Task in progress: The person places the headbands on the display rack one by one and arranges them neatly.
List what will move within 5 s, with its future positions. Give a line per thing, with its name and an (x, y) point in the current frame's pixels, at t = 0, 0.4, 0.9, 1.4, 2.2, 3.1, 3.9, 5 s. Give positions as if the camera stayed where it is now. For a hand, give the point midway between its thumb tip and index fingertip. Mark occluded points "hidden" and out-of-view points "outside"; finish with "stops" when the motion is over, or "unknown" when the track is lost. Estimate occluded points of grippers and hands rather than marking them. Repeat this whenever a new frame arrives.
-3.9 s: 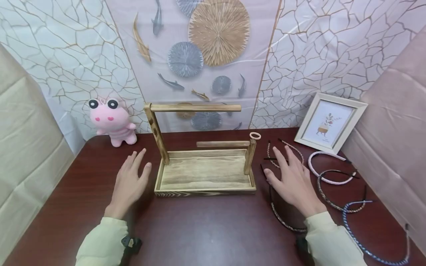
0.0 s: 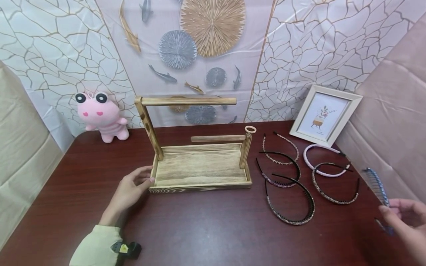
blue patterned headband: (381, 196) (351, 172) (319, 144) (295, 128) (264, 103) (217, 107) (168, 114) (150, 115)
right hand: (387, 203) (361, 178) (327, 149) (299, 129) (268, 105) (221, 111) (173, 116) (155, 116)

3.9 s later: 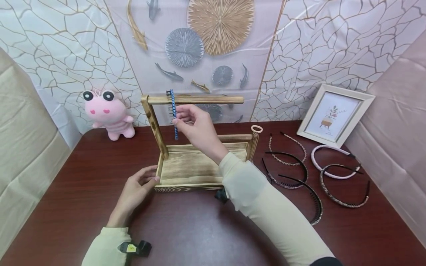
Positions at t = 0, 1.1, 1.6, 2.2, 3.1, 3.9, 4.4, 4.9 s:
blue patterned headband: (174, 112) (156, 113) stops
right hand: (179, 115) (161, 115) (162, 115) (201, 122) (301, 158) (345, 196) (342, 202) (345, 204)

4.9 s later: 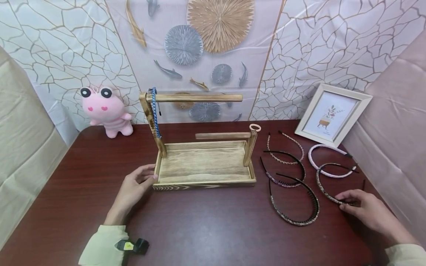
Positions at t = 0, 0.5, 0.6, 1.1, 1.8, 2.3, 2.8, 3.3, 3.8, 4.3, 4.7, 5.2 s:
black headband with gold rhinestones: (334, 189) (332, 187) (332, 187) (331, 180) (350, 165) (349, 156) (337, 142) (311, 130) (282, 115) (260, 104) (235, 105) (201, 105)
right hand: (341, 203) (341, 202) (341, 200) (344, 190) (361, 178) (357, 170) (343, 158) (319, 142) (289, 128) (262, 120) (239, 120) (205, 120)

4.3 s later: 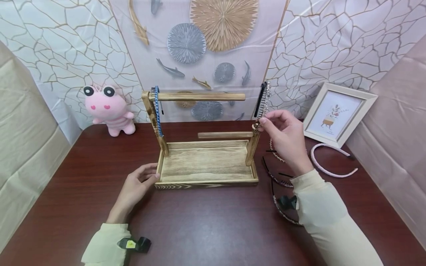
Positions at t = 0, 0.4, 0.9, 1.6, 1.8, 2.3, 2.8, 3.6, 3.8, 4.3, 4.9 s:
black headband with gold rhinestones: (264, 103) (238, 104) (203, 104) (171, 107) stops
right hand: (265, 119) (242, 119) (208, 119) (178, 121) (176, 120) (177, 119) (188, 120) (272, 144) (291, 158) (317, 190) (321, 201)

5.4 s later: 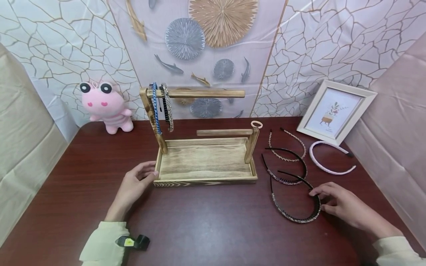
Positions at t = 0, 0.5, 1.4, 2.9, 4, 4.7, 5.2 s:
black headband with silver rhinestones: (296, 201) (296, 201) (295, 187) (300, 145) (289, 119) (275, 103) (259, 96)
right hand: (319, 200) (318, 202) (318, 185) (317, 160) (295, 127) (281, 112) (267, 109)

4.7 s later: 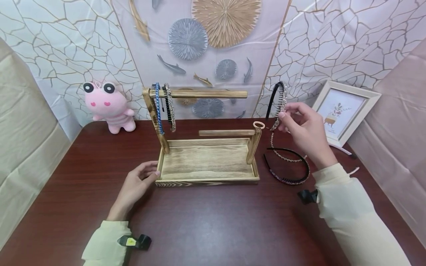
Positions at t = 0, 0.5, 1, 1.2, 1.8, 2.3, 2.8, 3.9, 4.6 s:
black headband with silver rhinestones: (278, 103) (262, 97) (243, 96) (233, 97) (199, 103) (187, 106) (181, 105) (185, 107) (185, 107)
right hand: (283, 113) (269, 110) (250, 109) (239, 110) (205, 114) (193, 115) (187, 112) (240, 106) (306, 140)

